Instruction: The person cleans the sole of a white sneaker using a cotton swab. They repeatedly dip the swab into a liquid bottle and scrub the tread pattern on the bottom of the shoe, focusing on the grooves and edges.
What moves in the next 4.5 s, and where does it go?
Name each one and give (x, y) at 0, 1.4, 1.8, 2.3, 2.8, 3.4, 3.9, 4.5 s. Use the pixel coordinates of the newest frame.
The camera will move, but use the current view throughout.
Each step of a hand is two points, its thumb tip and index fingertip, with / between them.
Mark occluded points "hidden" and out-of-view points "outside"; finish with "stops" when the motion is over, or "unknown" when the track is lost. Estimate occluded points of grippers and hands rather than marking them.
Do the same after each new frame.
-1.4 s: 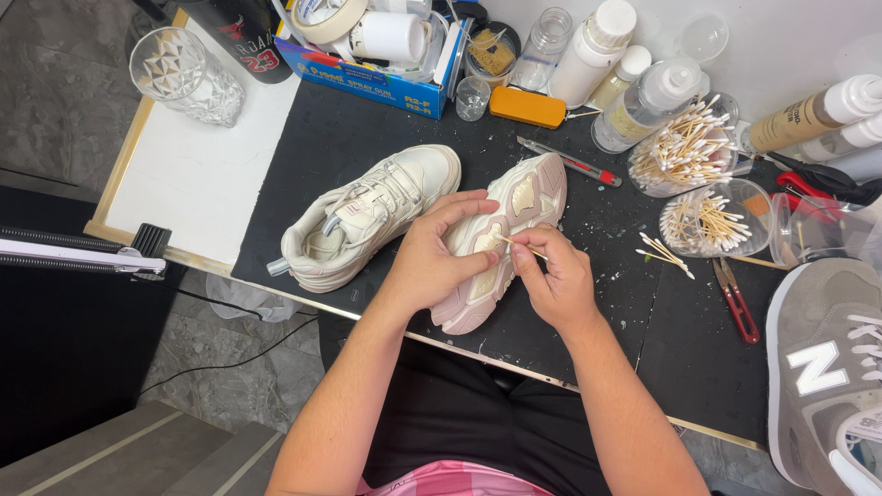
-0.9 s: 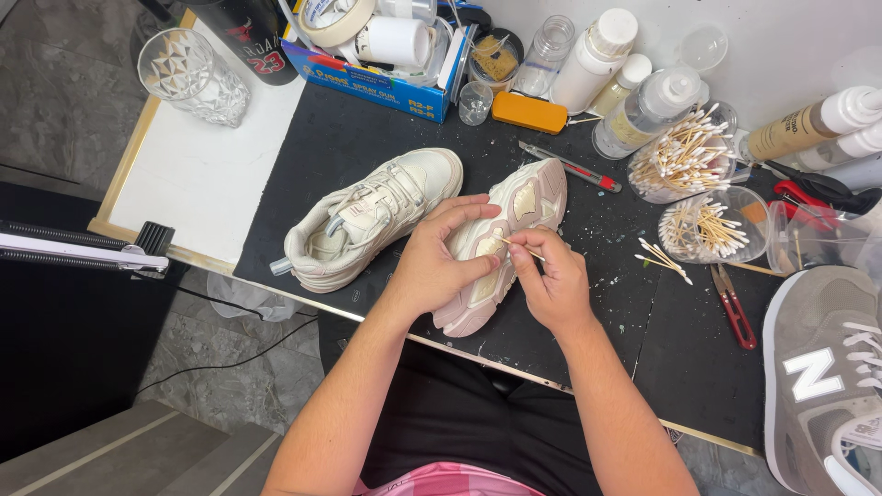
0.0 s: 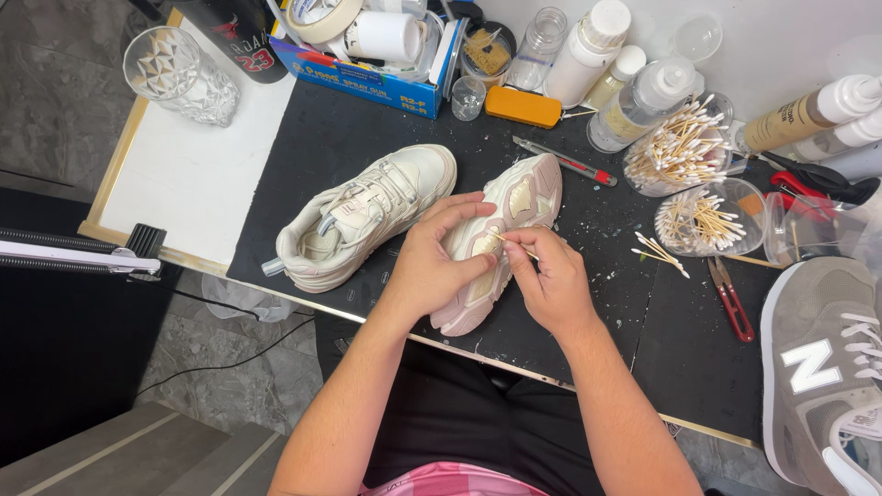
white sneaker with pink sole: (496, 242) (495, 244) (492, 242) (497, 236) (509, 242) (516, 240) (508, 243) (505, 245)
wooden cotton swab: (514, 247) (516, 250) (513, 245) (549, 245) (749, 116) (736, 102) (520, 257) (515, 256)
left hand: (492, 263)/(495, 212) (491, 263)/(493, 212) (487, 258)/(490, 209) (485, 253)/(490, 201) (498, 259)/(512, 203) (511, 249)/(519, 203) (498, 263)/(509, 202) (498, 265)/(508, 203)
right hand: (509, 247)/(510, 240) (512, 250)/(514, 245) (511, 247)/(514, 242) (542, 240)/(545, 234) (742, 114)/(743, 112) (716, 98)/(719, 100) (513, 257)/(517, 250) (509, 255)/(514, 248)

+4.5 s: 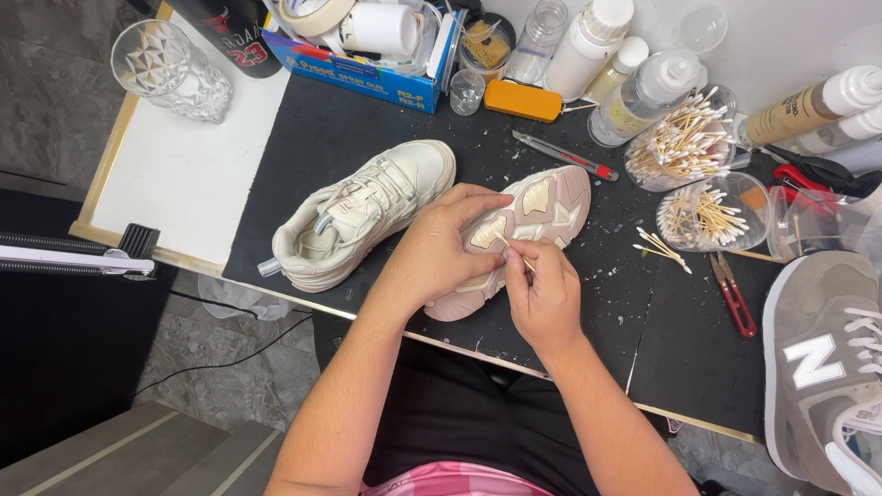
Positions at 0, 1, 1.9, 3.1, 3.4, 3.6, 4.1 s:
wooden cotton swab: (515, 252) (517, 254) (721, 80) (509, 256) (507, 256) (511, 258) (506, 264)
left hand: (499, 261)/(509, 200) (500, 263)/(509, 201) (506, 261)/(515, 198) (495, 260)/(505, 200) (496, 259)/(506, 198) (496, 260)/(507, 199) (480, 260)/(505, 200)
right hand: (510, 251)/(515, 244) (511, 255)/(515, 248) (720, 77)/(738, 88) (509, 258)/(518, 269) (510, 260)/(521, 274) (509, 257)/(517, 268) (506, 268)/(520, 279)

